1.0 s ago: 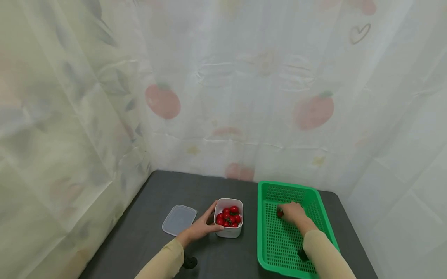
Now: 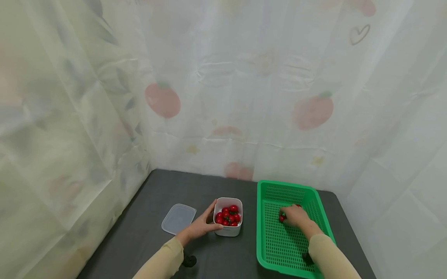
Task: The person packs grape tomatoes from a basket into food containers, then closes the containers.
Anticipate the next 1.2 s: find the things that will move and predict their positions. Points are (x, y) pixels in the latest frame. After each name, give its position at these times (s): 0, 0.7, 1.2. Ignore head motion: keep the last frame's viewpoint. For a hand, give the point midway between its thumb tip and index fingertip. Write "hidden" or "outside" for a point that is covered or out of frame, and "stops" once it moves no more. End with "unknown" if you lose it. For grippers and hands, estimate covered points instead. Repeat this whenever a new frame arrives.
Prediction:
red grape tomato: (282, 219) (283, 208) hidden

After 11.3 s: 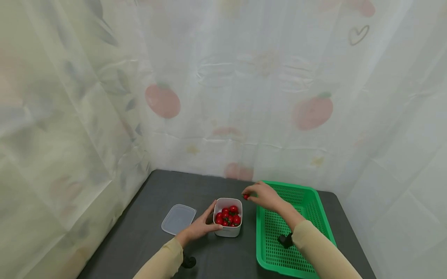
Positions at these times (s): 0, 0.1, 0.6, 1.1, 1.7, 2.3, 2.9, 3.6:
red grape tomato: (246, 196) (244, 196) (233, 198) (228, 200) (227, 204) (229, 207) hidden hidden
right hand: (240, 198) (238, 198) (228, 200) (223, 202) (222, 205) (224, 208) (225, 206) (227, 203)

